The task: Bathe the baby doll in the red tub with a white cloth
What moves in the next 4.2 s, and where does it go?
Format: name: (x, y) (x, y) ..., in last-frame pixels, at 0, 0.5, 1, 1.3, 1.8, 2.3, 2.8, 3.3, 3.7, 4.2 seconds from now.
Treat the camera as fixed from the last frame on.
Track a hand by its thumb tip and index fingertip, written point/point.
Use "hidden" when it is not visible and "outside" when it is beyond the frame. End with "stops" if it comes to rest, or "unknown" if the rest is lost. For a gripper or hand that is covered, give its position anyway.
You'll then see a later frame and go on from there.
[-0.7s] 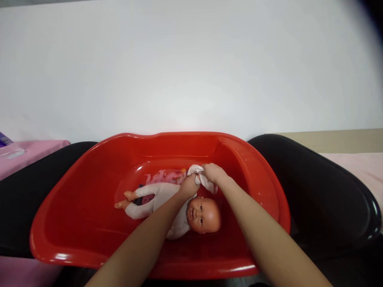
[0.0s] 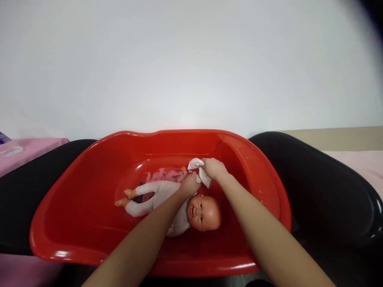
right hand: (201, 166)/(203, 167) (202, 170)/(203, 169) (203, 170)/(203, 169) (201, 172)/(203, 172) (200, 174)/(203, 173) (200, 176)/(203, 175) (200, 177)/(202, 175) (201, 180)/(203, 177) stops

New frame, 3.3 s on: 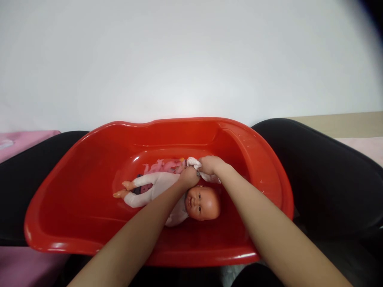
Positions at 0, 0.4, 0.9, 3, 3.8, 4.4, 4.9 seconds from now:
white cloth: (199, 168) (199, 168) (198, 168) hidden hidden (207, 173) (206, 173)

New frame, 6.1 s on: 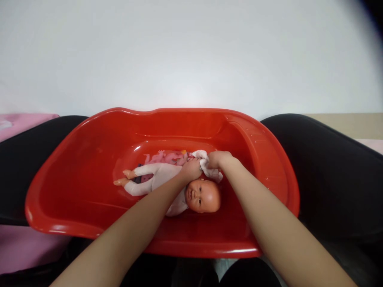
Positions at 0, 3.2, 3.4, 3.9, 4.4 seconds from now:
right hand: (208, 168)/(209, 164) (211, 164)/(212, 161) (208, 159)/(210, 148) (209, 169)/(211, 164) (212, 169)/(211, 165)

